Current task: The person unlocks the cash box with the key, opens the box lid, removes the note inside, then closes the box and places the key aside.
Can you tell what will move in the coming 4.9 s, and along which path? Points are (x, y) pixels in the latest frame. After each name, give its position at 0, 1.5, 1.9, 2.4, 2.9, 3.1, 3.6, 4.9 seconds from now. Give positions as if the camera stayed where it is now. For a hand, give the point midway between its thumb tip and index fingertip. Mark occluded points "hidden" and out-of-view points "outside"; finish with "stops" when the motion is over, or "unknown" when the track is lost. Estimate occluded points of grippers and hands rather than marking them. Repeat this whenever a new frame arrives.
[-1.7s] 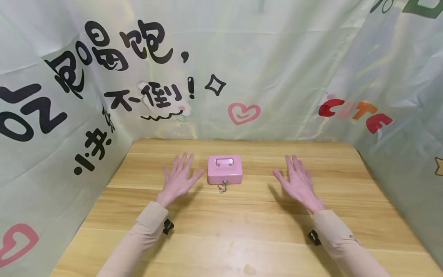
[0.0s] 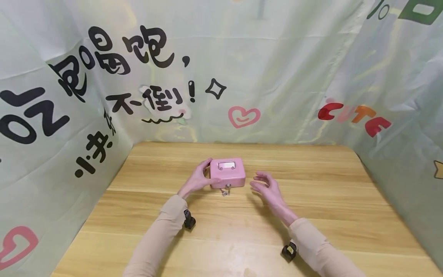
right hand: (258, 179) (240, 189) (239, 189) (240, 190) (244, 189) (249, 187) (255, 177) (252, 176)

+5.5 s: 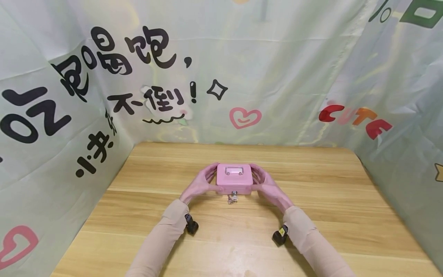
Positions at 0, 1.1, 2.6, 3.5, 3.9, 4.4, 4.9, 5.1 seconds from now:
left hand: (223, 177) (222, 166) (223, 162) (228, 180) stops
right hand: (254, 177) (254, 166) (254, 163) (249, 173) (241, 176) (236, 179) stops

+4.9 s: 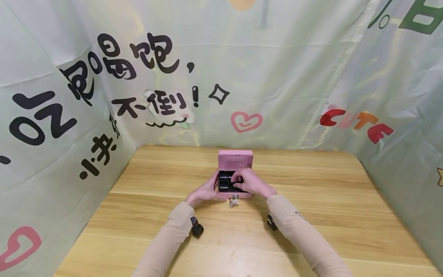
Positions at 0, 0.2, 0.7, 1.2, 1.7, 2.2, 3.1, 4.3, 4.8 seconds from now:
black coin tray: (235, 182) (235, 182) (235, 180) (236, 177) (242, 176) (261, 176) (277, 174) stops
right hand: (237, 185) (237, 185) (237, 183) (239, 180) (245, 179) (264, 180) (280, 177) (280, 177) (273, 175)

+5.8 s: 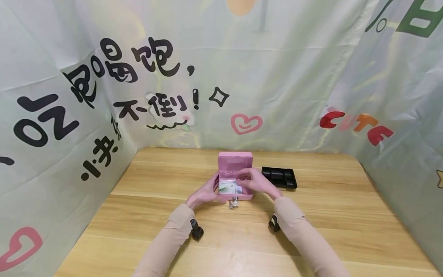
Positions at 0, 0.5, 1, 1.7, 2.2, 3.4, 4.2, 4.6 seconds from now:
folded green banknote: (230, 188) (230, 188) (230, 188) (230, 188) (230, 188) (230, 187) (232, 183) (240, 181)
right hand: (239, 181) (235, 182) (233, 184) (232, 184) (231, 184) (229, 185) (235, 178) (242, 174)

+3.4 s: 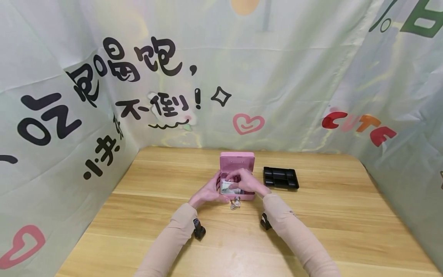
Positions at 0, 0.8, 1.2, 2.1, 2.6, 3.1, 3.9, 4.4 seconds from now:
folded green banknote: (231, 187) (234, 183) (242, 181) (265, 195) (275, 204) stops
right hand: (231, 185) (237, 178) (244, 174) (271, 188) (280, 197) stops

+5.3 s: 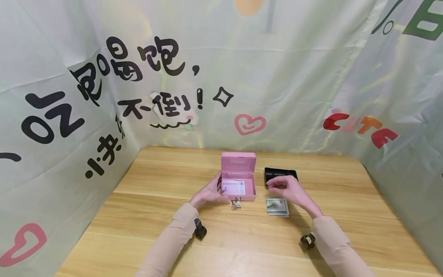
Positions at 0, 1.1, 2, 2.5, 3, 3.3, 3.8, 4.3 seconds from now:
right hand: (273, 188) (243, 178) (234, 182) (236, 184) (237, 183) (237, 183) (236, 182) (240, 174)

